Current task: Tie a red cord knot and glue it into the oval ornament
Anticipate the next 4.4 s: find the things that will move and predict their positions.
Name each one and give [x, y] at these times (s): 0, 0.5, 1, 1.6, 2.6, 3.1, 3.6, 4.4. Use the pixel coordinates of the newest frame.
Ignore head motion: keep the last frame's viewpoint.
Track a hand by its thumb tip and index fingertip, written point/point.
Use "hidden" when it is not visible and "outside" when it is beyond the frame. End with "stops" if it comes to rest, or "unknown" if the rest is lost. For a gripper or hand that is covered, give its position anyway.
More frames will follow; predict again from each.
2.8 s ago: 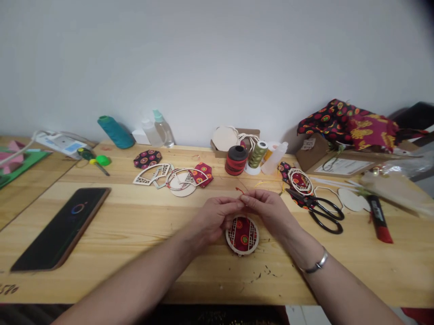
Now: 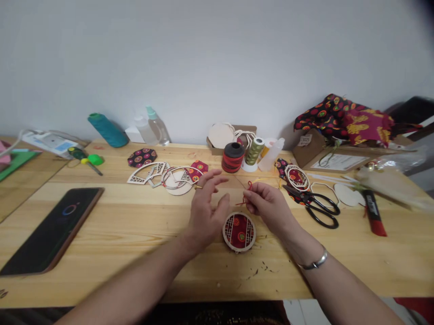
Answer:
red cord: [247, 192] [244, 193] [244, 193] [243, 193] [239, 196] [238, 196] [238, 195] [235, 194]
left hand: [227, 195]/[230, 180] [242, 203]/[243, 192] [239, 203]/[244, 202] [241, 203]/[245, 203] [240, 199]/[243, 200] [238, 197]/[241, 199] [240, 197]/[240, 199] [238, 194]/[237, 197]
right hand: [242, 191]/[248, 199] [239, 196]/[244, 203] [238, 196]/[243, 201] [237, 198]/[243, 200] [239, 194]/[241, 199] [238, 198]/[241, 200] [238, 198]/[239, 200] [240, 202]/[240, 203]

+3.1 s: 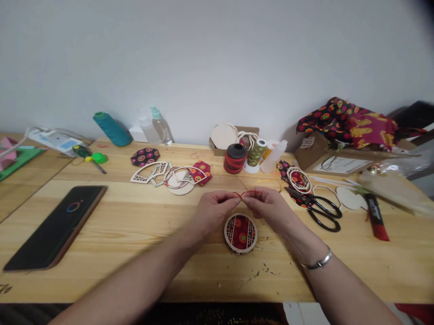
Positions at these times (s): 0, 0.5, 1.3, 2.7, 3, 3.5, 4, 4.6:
red cord: [241, 197] [240, 196] [237, 195] [242, 193] [247, 191] stops
left hand: [241, 198]/[243, 199] [242, 197]/[243, 200] [240, 195]/[239, 198] [248, 200]/[248, 204] [247, 201]/[247, 205] [246, 198]/[244, 202] [247, 205]/[249, 210] [240, 211]/[243, 210]

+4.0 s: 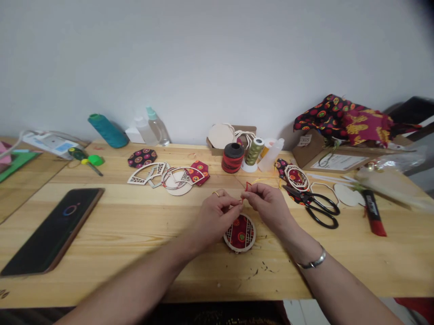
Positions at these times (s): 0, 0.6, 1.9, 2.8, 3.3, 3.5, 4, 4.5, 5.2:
red cord: [245, 191] [244, 192] [243, 189] [243, 192] [240, 196] [238, 197] [235, 196] [234, 196] [246, 188]
left hand: [244, 205]/[246, 209] [238, 210]/[241, 209] [245, 205]/[249, 202] [243, 203]/[244, 202] [242, 200]/[240, 202] [240, 196]/[239, 198] [238, 195]/[236, 195] [234, 194]/[233, 196] [244, 201]/[244, 201]
right hand: [243, 192]/[246, 198] [241, 192]/[246, 198] [242, 197]/[241, 202] [237, 197]/[242, 200] [240, 193]/[240, 201] [242, 201]/[237, 199] [238, 202]/[238, 208] [231, 216]/[237, 223] [238, 195]/[237, 200]

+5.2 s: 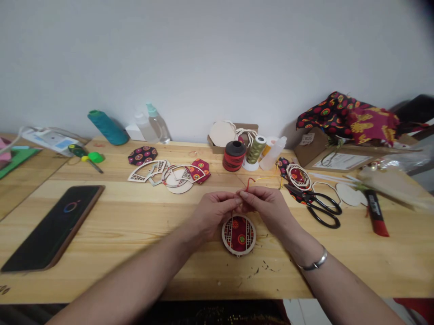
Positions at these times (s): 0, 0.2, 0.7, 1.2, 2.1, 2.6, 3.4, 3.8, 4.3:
left hand: [246, 200]/[245, 200] [247, 199]/[247, 201] [243, 198]/[241, 199] [244, 197]/[241, 201] [242, 205]/[249, 206] [242, 209]/[247, 209] [244, 204]/[248, 191] [244, 203]/[248, 198] [242, 200]/[243, 202]

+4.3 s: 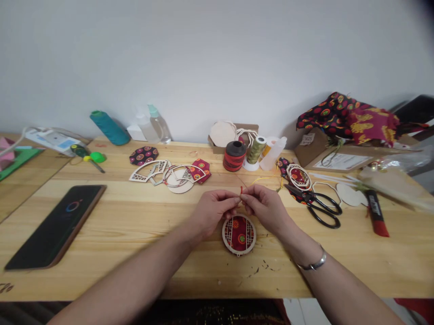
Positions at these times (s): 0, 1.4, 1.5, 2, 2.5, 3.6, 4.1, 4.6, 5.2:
right hand: [240, 195]/[242, 199] [242, 195]/[243, 200] [242, 196]/[242, 201] [238, 209]/[235, 209] [243, 201]/[237, 204] [237, 196]/[237, 197] [245, 192]/[247, 199] stops

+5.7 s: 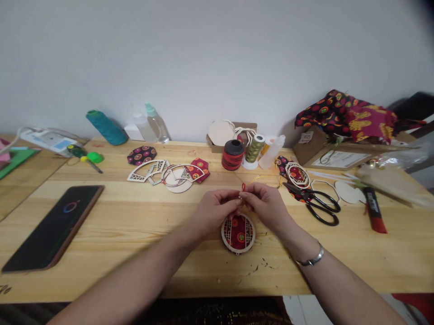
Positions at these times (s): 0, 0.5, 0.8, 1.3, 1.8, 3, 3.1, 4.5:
left hand: [245, 202]/[250, 196] [241, 198]/[244, 199] [242, 200]/[244, 200] [242, 197]/[242, 200] [239, 193]/[238, 195] [239, 194]/[239, 194] [240, 194]/[241, 195] [242, 194]/[242, 198]

